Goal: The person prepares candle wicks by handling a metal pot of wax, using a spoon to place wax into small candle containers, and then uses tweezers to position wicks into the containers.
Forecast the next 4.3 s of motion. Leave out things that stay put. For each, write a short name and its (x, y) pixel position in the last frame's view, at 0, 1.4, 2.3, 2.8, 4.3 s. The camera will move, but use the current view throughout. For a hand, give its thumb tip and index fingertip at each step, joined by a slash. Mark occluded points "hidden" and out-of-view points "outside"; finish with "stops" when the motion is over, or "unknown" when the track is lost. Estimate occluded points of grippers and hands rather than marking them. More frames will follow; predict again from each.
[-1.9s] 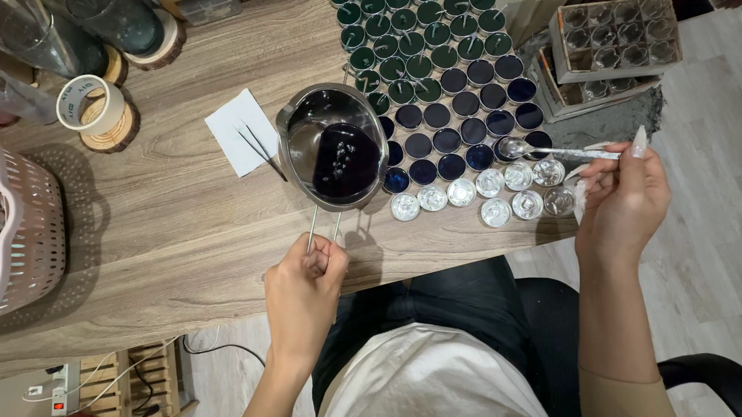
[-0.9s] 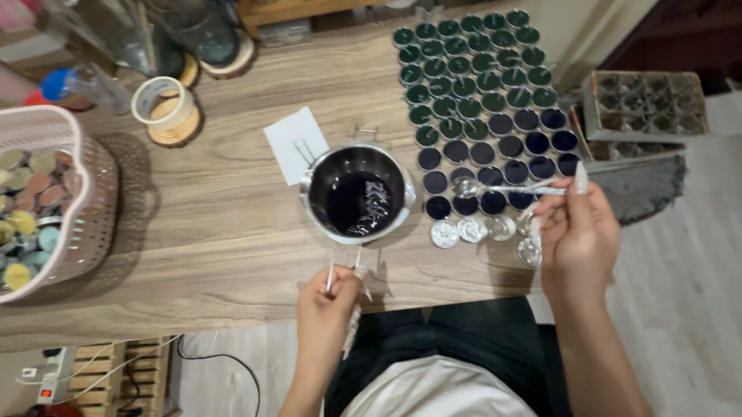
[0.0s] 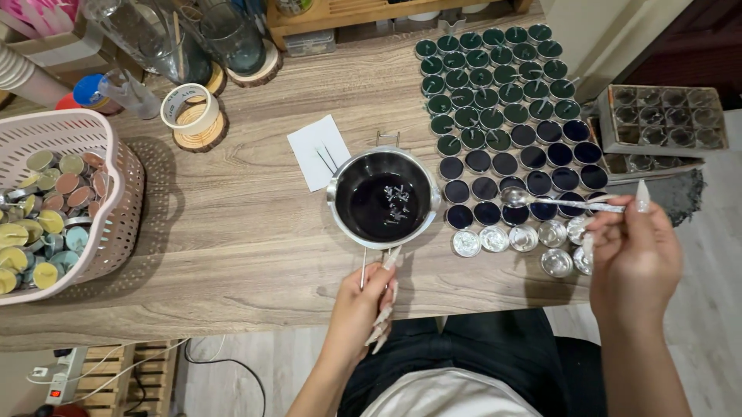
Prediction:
metal wax melting pot: (384, 198) (409, 208) stops
long metal spoon with white handle: (565, 203) (570, 220) (566, 225) stops
left hand: (389, 267)/(389, 292) (411, 295)/(408, 312) (413, 295)/(409, 314) stops
right hand: (638, 208)/(618, 212) (641, 220)/(619, 226) (636, 226)/(616, 227) (627, 226)/(607, 227) (628, 229)/(609, 230)

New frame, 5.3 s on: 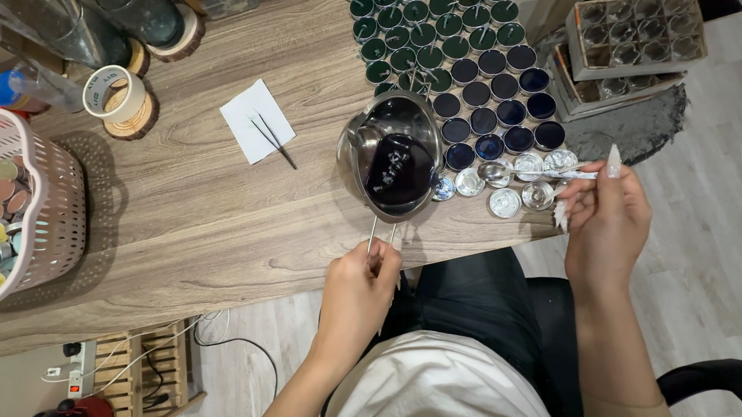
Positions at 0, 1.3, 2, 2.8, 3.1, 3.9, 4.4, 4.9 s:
metal wax melting pot: (392, 156) (388, 154) (387, 155) (388, 153) (404, 148) (426, 139) stops
long metal spoon with white handle: (540, 173) (541, 173) (540, 173) (542, 172) (548, 174) (565, 179) stops
left hand: (395, 250)/(391, 267) (392, 248)/(390, 266) (393, 248)/(390, 268) (391, 245)/(390, 269) (404, 243)/(401, 264) (420, 234)/(415, 251) stops
right hand: (610, 167)/(589, 171) (611, 166)/(588, 171) (610, 167)/(588, 171) (614, 165)/(589, 170) (619, 168)/(596, 173) (638, 178)/(614, 180) stops

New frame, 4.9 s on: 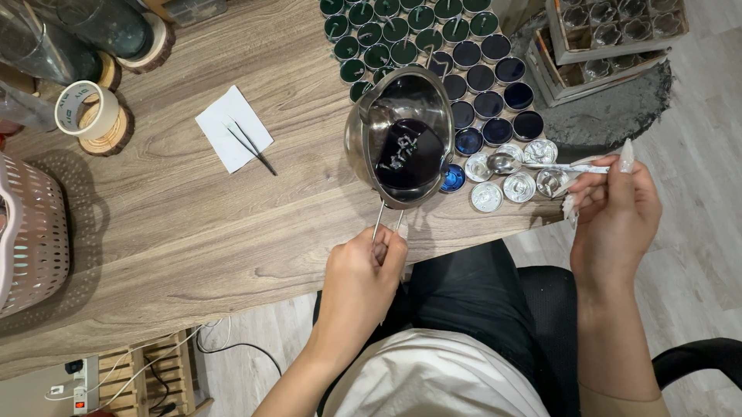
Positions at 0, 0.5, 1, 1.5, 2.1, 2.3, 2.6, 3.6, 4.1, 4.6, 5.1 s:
metal wax melting pot: (400, 138) (400, 138) (400, 137) (401, 137) (400, 137) (400, 137) (400, 137) (436, 127) (444, 125) stops
long metal spoon with white handle: (550, 167) (548, 165) (549, 166) (551, 167) (550, 168) (550, 168) (552, 169) (581, 172) stops
left hand: (402, 236)/(398, 257) (402, 234)/(398, 256) (401, 237)/(398, 256) (402, 235)/(398, 255) (400, 235)/(397, 254) (400, 235)/(396, 252) (400, 233)/(394, 252) (426, 226)/(420, 245) stops
right hand: (624, 161)/(599, 165) (624, 157)/(599, 164) (625, 160)/(598, 165) (628, 160)/(599, 167) (626, 161)/(600, 168) (625, 162)/(600, 168) (626, 164)/(601, 168) (662, 171)/(631, 179) (667, 173)/(633, 180) stops

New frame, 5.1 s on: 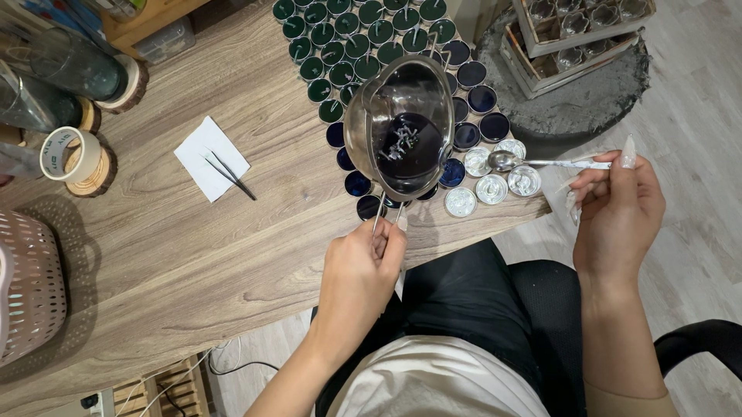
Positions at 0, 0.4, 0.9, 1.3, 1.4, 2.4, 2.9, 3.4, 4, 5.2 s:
metal wax melting pot: (399, 129) (399, 128) (400, 130) (398, 132) (395, 132) (431, 116) stops
long metal spoon with white handle: (551, 163) (550, 162) (551, 161) (552, 160) (553, 160) (570, 164) stops
left hand: (399, 230)/(396, 247) (399, 229)/(397, 247) (398, 232)/(395, 248) (397, 233)/(394, 250) (396, 231)/(395, 251) (420, 217)/(414, 233) stops
right hand: (628, 157)/(599, 163) (627, 154)/(596, 165) (628, 153)/(601, 159) (628, 154)/(599, 163) (630, 153)/(600, 163) (647, 160)/(619, 165) (651, 162)/(621, 167) stops

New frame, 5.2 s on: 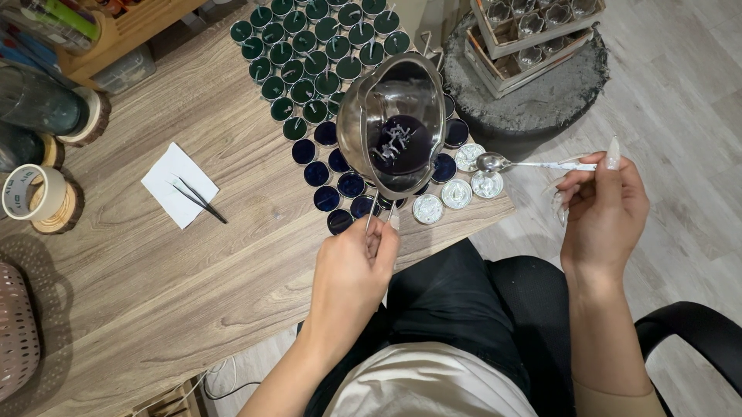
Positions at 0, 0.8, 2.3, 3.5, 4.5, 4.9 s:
metal wax melting pot: (393, 126) (395, 125) (436, 103) (443, 102) stops
long metal spoon with white handle: (538, 164) (540, 163) (568, 165) stops
left hand: (391, 230)/(388, 247) (393, 229)/(390, 245) (424, 204)/(416, 218) (429, 201)/(418, 216) stops
right hand: (610, 156)/(584, 163) (611, 155)/(586, 162) (643, 163)/(618, 166) stops

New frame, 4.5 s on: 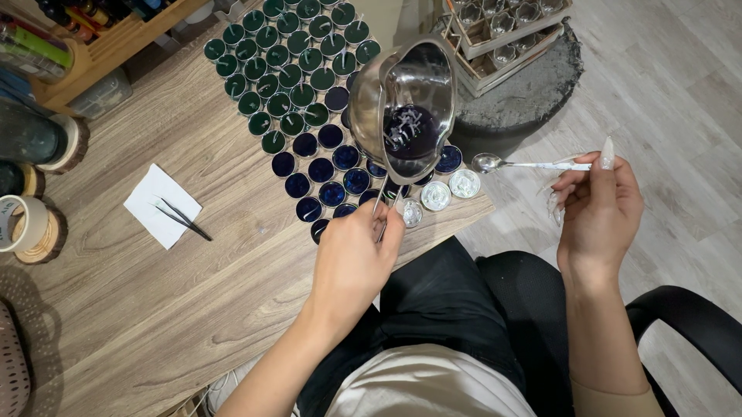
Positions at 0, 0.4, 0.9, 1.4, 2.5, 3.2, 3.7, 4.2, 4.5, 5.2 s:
metal wax melting pot: (403, 112) (406, 112) (406, 114) (410, 112) (421, 127) (432, 128) (435, 126) (438, 122) (440, 120) (444, 125)
long metal spoon with white handle: (534, 164) (534, 164) (534, 163) (535, 164) (545, 165) (547, 164) (548, 164) (549, 163) (550, 164) (519, 143)
left hand: (398, 211)/(391, 227) (400, 212)/(393, 227) (400, 214)/(392, 227) (399, 213)/(393, 224) (405, 229)/(399, 239) (409, 228)/(399, 236) stops
right hand: (601, 158)/(578, 163) (604, 157)/(579, 163) (604, 156)/(580, 161) (606, 156)/(582, 163) (618, 158)/(594, 163) (621, 157)/(596, 164) (625, 158)/(598, 163) (625, 159)/(599, 163) (626, 159)/(599, 162) (602, 132)/(580, 139)

